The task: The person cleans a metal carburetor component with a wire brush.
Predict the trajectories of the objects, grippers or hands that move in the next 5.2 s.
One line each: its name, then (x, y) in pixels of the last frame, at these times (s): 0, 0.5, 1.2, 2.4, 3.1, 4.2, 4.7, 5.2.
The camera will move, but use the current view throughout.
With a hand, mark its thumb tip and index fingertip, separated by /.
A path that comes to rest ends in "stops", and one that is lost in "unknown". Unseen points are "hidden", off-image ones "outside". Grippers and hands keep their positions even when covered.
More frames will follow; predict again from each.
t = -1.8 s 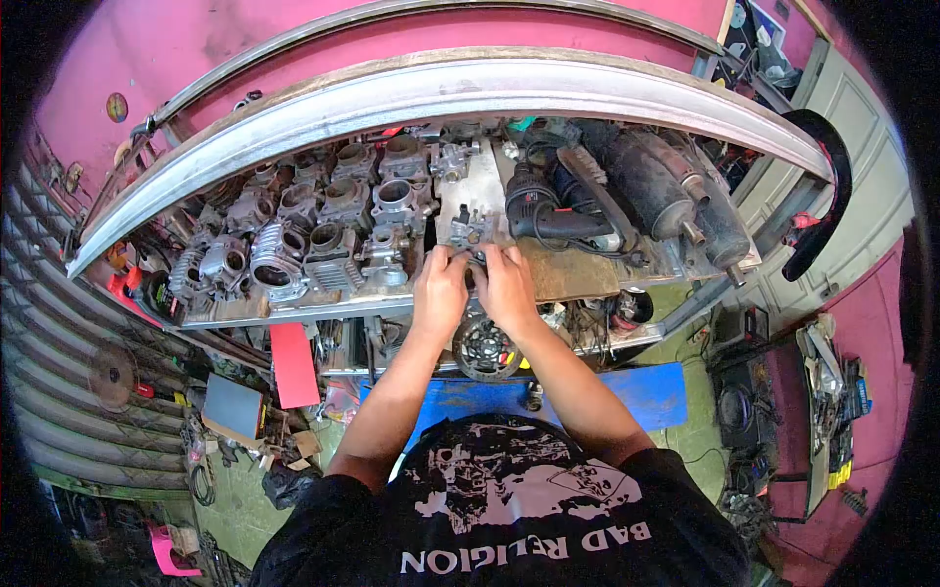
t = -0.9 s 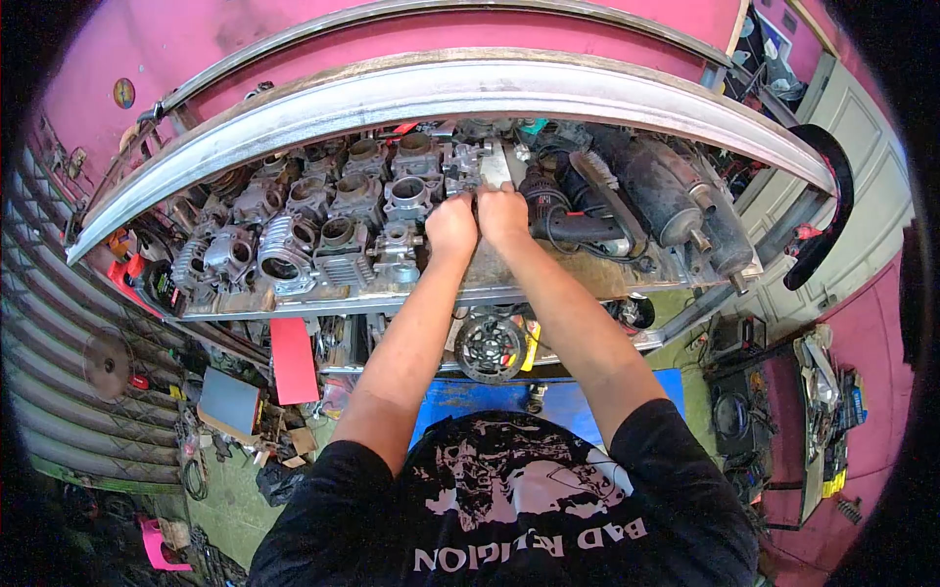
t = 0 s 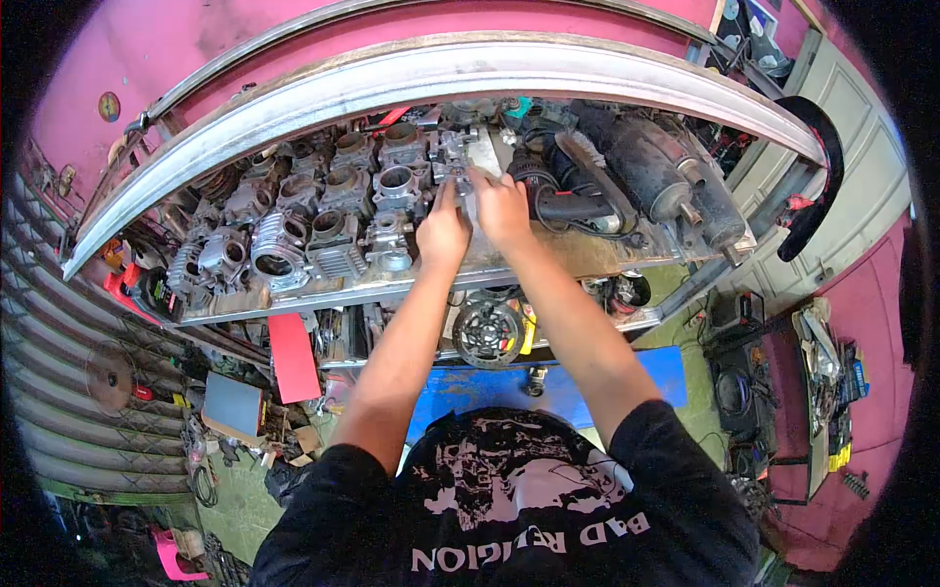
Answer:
wire brush: (596, 176) (596, 176) (596, 176) (596, 176) (590, 161) (492, 204) (488, 220) (491, 221)
silver carburetor elbow part: (536, 376) (536, 376) (536, 376) (524, 384) (471, 236) stops
left hand: (458, 210)/(452, 183) (450, 386)/(444, 370) (512, 412)/(505, 400) (521, 399)/(513, 378) (476, 255)/(458, 239) (475, 248)/(455, 228) stops
right hand: (479, 197)/(473, 185) (544, 399)/(543, 391) (540, 417)/(549, 408) (526, 396)/(528, 381) (615, 194)/(616, 171) (509, 239)/(507, 217) (499, 269)/(499, 234) (499, 277)/(503, 240)

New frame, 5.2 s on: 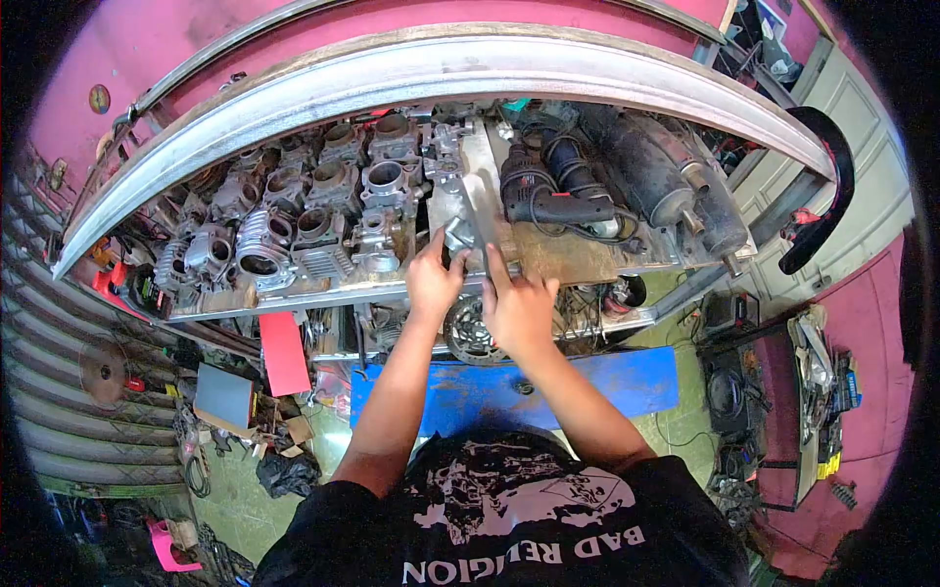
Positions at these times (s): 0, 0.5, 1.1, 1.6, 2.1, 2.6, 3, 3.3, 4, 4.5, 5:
wire brush: (483, 223) (466, 225) (512, 227) (510, 240) (468, 225) (519, 238) (530, 248) (520, 239) (524, 234) (492, 211) (476, 217)
silver carburetor elbow part: (458, 235) (452, 241) (465, 238) (458, 236) (449, 249) (466, 240) (467, 248) (467, 243) (484, 246) (466, 238) (456, 233)
left hand: (467, 252)/(446, 224) (461, 256)/(442, 226) (466, 255)/(446, 227) (450, 251)/(447, 219) (462, 262)/(451, 251) (458, 259)/(452, 243) (451, 271)/(455, 253) (449, 267)/(460, 259) (479, 268)/(489, 251) (482, 261)/(460, 226) (478, 253)/(440, 217)
right hand: (490, 283)/(495, 245) (475, 289)/(470, 256) (535, 253)/(527, 230) (534, 270)/(526, 238) (495, 259)/(484, 229) (542, 263)/(538, 244) (562, 273)/(550, 252) (548, 266)/(539, 244) (542, 288)/(543, 254) (504, 262)/(506, 236) (486, 274)/(486, 245)

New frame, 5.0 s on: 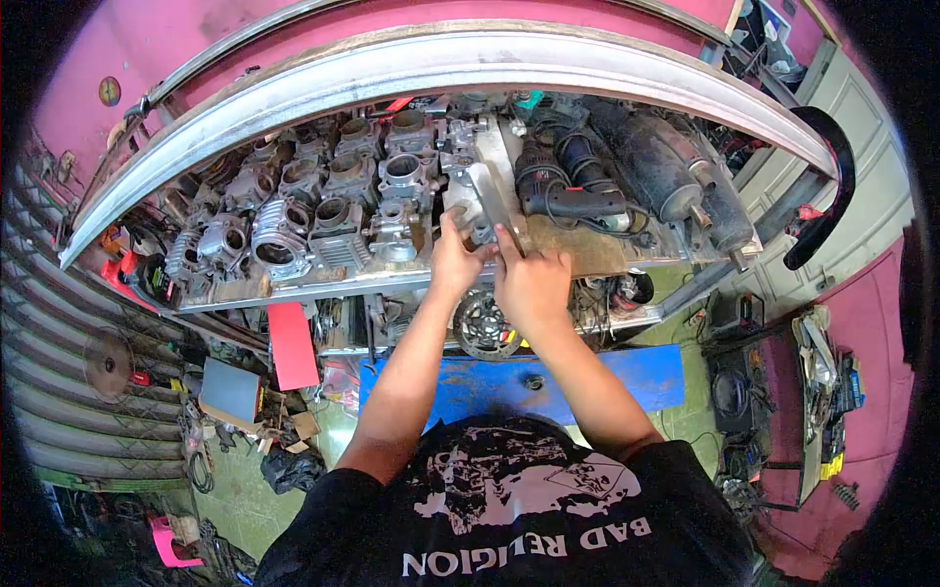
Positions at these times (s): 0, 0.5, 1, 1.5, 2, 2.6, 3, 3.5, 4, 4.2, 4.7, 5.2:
wire brush: (493, 208) (480, 206) (483, 201) (573, 144) (572, 150) (582, 165) stops
silver carburetor elbow part: (473, 225) (462, 225) (468, 227) (492, 227) (480, 225) (479, 220) (472, 208) (470, 199) (467, 199) stops
left hand: (494, 245)/(457, 209) (488, 229)/(454, 214) (493, 237)/(455, 209) (499, 248)/(475, 213) (488, 244)/(476, 217) (473, 247)/(480, 228) (469, 232)/(451, 206) (469, 215)/(452, 200) (463, 213)/(451, 198) stops
right hand: (503, 263)/(504, 235) (485, 258)/(484, 227) (500, 247)/(496, 218) (600, 180)/(595, 153) (578, 193)/(569, 169) (494, 233)/(487, 221) (493, 217)/(489, 207) (486, 198)/(481, 195) (489, 216)/(486, 190) (487, 212)/(483, 194) (471, 213)/(484, 191) (472, 211)/(481, 190)

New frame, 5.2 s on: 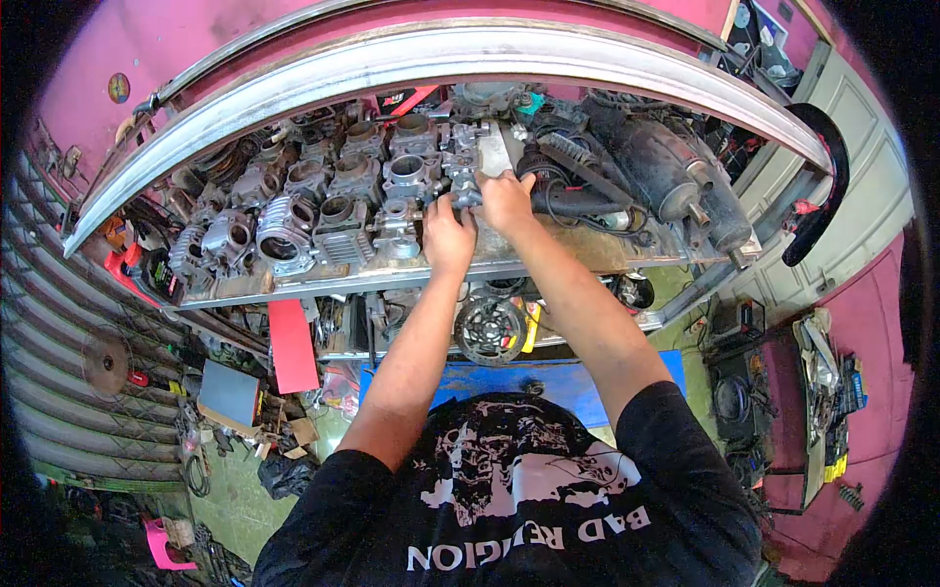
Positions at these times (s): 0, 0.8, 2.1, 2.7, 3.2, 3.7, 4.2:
wire brush: (582, 166) (582, 166) hidden hidden (581, 164) (590, 186) (507, 233)
round flanged metal intake part: (537, 385) (537, 385) (539, 384) (515, 390) (458, 324) (487, 258) (488, 248)
left hand: (465, 211)/(452, 198) (462, 213)/(448, 204) (522, 413)/(517, 392) (506, 395)/(510, 401) (446, 323)/(459, 321) (463, 254)/(483, 261) (468, 237)/(490, 243)
right hand: (475, 211)/(483, 190) (487, 204)/(491, 188) (536, 398)/(546, 379) (514, 406)/(516, 391) (597, 193)/(602, 166) (618, 209)/(626, 200) (529, 297)/(540, 250)

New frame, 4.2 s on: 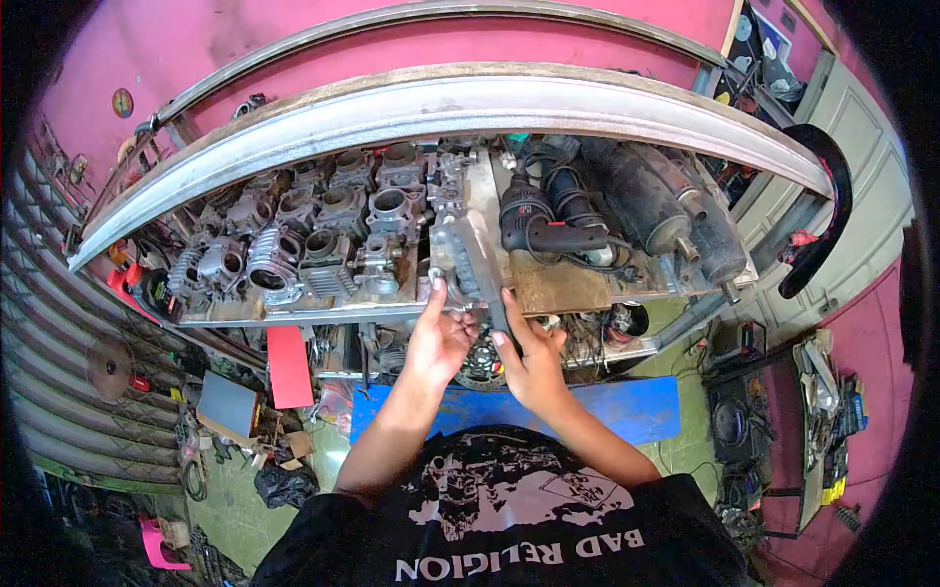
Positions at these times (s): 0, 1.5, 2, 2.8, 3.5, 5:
wire brush: (483, 271) (508, 307) (525, 317) (497, 329) (528, 318) (506, 274)
round flanged metal intake part: (455, 293) (450, 337) (436, 336) (477, 372) (430, 290) (473, 270)
left hand: (439, 280)/(462, 285) (476, 357)/(446, 306) (456, 359)/(441, 314) (489, 399)/(482, 345) (447, 298)/(425, 273) (485, 281)/(465, 254)
right hand: (497, 341)/(509, 295) (518, 393)/(527, 337) (533, 403)/(542, 350) (529, 415)/(525, 356) (554, 387)/(551, 337) (504, 334)/(519, 292)

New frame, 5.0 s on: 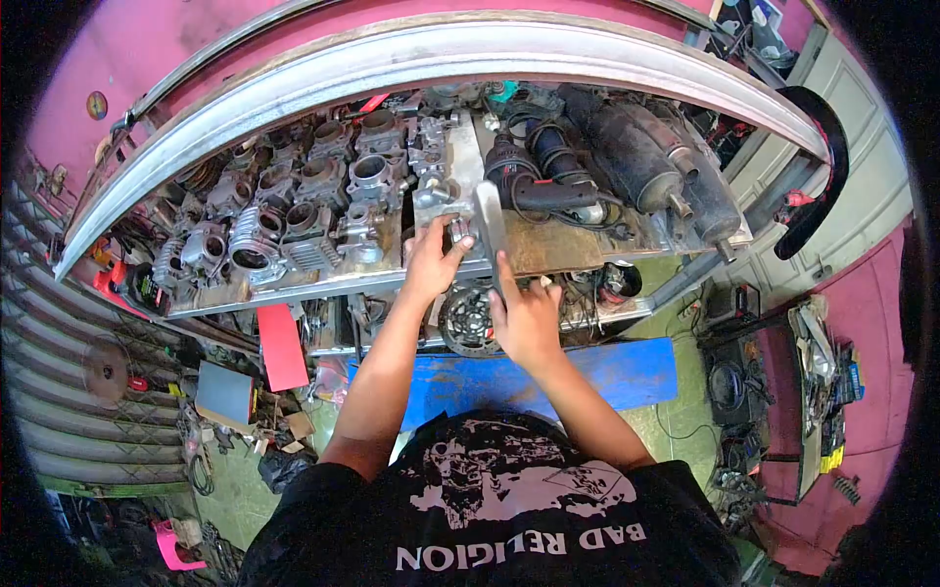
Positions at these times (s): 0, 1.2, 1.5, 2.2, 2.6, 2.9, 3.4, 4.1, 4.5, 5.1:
wire brush: (493, 235) (548, 155) (548, 155) (548, 155) (548, 155) (548, 155) (548, 155) (546, 148) (543, 156) (529, 239)
round flanged metal intake part: (458, 232) (448, 226) (441, 224) (422, 235) (427, 231) (429, 223) (428, 220) (428, 216) hidden hidden
left hand: (472, 243)/(450, 217) (446, 238)/(432, 216) (430, 233)/(416, 218) (438, 248)/(425, 239) (444, 263)/(418, 236) (449, 267)/(416, 234) (449, 263)/(417, 230) (478, 243)/(464, 216) (516, 163)/(493, 114) (480, 239)/(473, 211)
right hand: (495, 297)/(508, 252) (476, 231)/(457, 213) (459, 239)/(443, 210) (454, 240)/(440, 219) (451, 246)/(443, 214) (439, 239)/(433, 216) (452, 244)/(442, 221) (562, 178)/(575, 178) (576, 186)/(580, 163) (563, 260)/(563, 235)

